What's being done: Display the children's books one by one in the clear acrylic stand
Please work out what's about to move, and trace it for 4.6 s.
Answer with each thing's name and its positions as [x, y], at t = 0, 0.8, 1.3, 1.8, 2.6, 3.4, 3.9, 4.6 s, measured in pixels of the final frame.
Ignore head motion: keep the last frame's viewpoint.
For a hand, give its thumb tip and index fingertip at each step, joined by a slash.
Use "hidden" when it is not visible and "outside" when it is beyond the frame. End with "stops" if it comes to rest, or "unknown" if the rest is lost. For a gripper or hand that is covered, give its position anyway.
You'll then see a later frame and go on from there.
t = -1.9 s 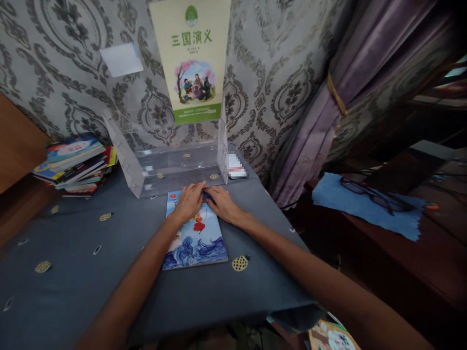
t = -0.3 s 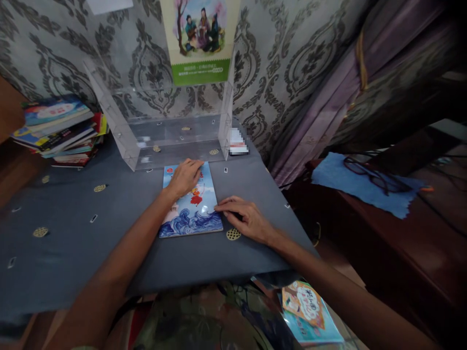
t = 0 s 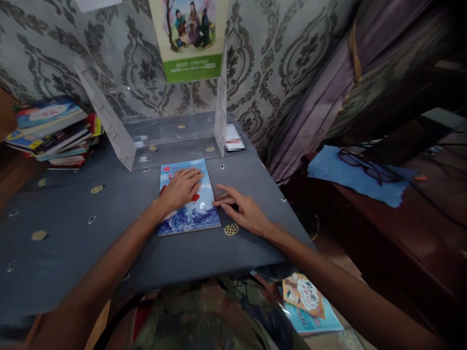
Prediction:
light blue Andersen fairy tales book: [188, 195] [186, 194] [186, 194] [186, 195] [189, 199] [188, 199] [189, 199] [196, 169]
left hand: [199, 184]/[205, 177] [205, 236]/[219, 223] [175, 247]/[191, 232] [169, 227]/[176, 217] [174, 181]/[171, 171] [163, 174]/[163, 168] [171, 176]/[170, 169] [162, 145]/[170, 145]
right hand: [221, 205]/[213, 185] [221, 218]/[210, 213] [224, 227]/[210, 223] [206, 220]/[200, 210] [190, 179]/[193, 164] [192, 184]/[197, 169] [197, 177]/[205, 158] [214, 154]/[210, 149]

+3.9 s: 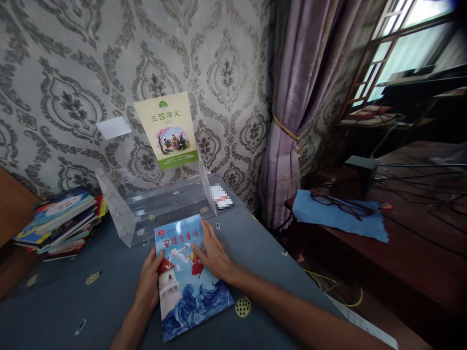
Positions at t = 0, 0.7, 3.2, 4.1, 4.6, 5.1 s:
light blue Andersen fairy tales book: [189, 273] [190, 240] [192, 242] [187, 226] [169, 160] [158, 112]
left hand: [168, 249]/[167, 240] [159, 224]/[165, 219] [174, 244]/[175, 235] [172, 236]/[174, 228] [153, 179]/[155, 179] [142, 128]/[141, 121]
right hand: [193, 245]/[199, 223] [203, 224]/[200, 218] [206, 230]/[202, 225] [204, 221]/[196, 219] [192, 167]/[189, 167] [181, 116]/[178, 113]

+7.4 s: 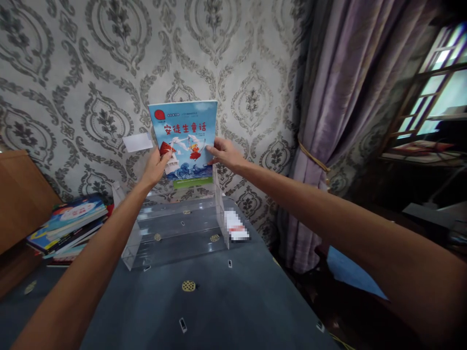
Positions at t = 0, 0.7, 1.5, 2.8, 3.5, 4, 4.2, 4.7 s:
light blue Andersen fairy tales book: [187, 143] [189, 154] stops
dark blue little carp book: [77, 211] [77, 211] [77, 211] [77, 211] [80, 212] [76, 214] [75, 217] [70, 223]
left hand: [171, 151]/[171, 147] [175, 159]/[169, 159] [173, 159]/[172, 153] [105, 249]/[111, 239] [85, 225]/[74, 215] [68, 233]/[70, 230] [63, 237]/[69, 233] [67, 245]/[73, 229]

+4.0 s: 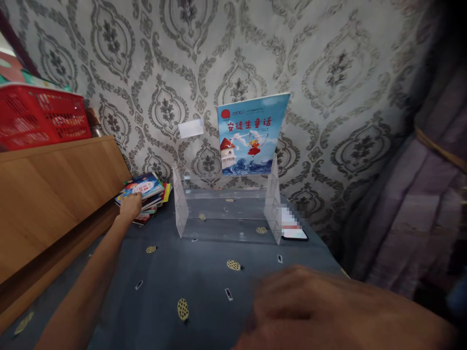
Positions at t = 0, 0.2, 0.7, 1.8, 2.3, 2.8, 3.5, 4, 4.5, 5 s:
dark blue little carp book: [143, 187] [143, 189] [140, 193] [150, 260] [152, 266] [168, 277] [206, 303] [226, 319] [235, 319] [267, 313]
left hand: [141, 199]/[141, 197] [138, 202]/[141, 200] [141, 208]/[144, 197] [147, 264]/[150, 256] [143, 246]/[141, 239] unknown

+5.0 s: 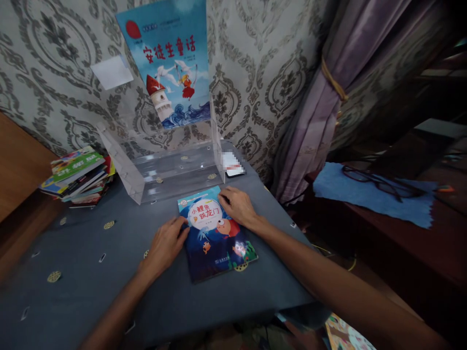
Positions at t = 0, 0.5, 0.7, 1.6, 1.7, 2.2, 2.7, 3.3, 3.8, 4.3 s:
left hand: [188, 228]/[189, 228] [186, 211]/[189, 213] [186, 206]/[188, 208] [186, 205]/[191, 199] [186, 205]/[191, 199] [185, 206]/[191, 199] [199, 201]/[207, 197] [203, 199]/[211, 195] stops
right hand: [220, 196]/[218, 200] [220, 196]/[218, 198] [219, 199]/[217, 198] [219, 198]/[216, 192] [219, 198]/[216, 192] [220, 197]/[216, 191] [226, 191]/[217, 188] [223, 195]/[217, 191] stops

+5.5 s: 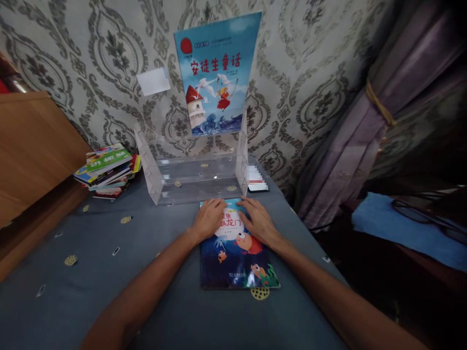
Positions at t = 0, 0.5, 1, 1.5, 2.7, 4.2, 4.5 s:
left hand: [222, 211]/[228, 209] [222, 211]/[228, 209] [222, 211]/[229, 209] [222, 211]/[228, 208] [221, 210]/[228, 208] [236, 209]/[247, 204] [224, 211]/[231, 206]
right hand: [240, 211]/[234, 205] [240, 211]/[234, 205] [240, 210]/[235, 205] [240, 210]/[235, 205] [248, 206]/[239, 200] stops

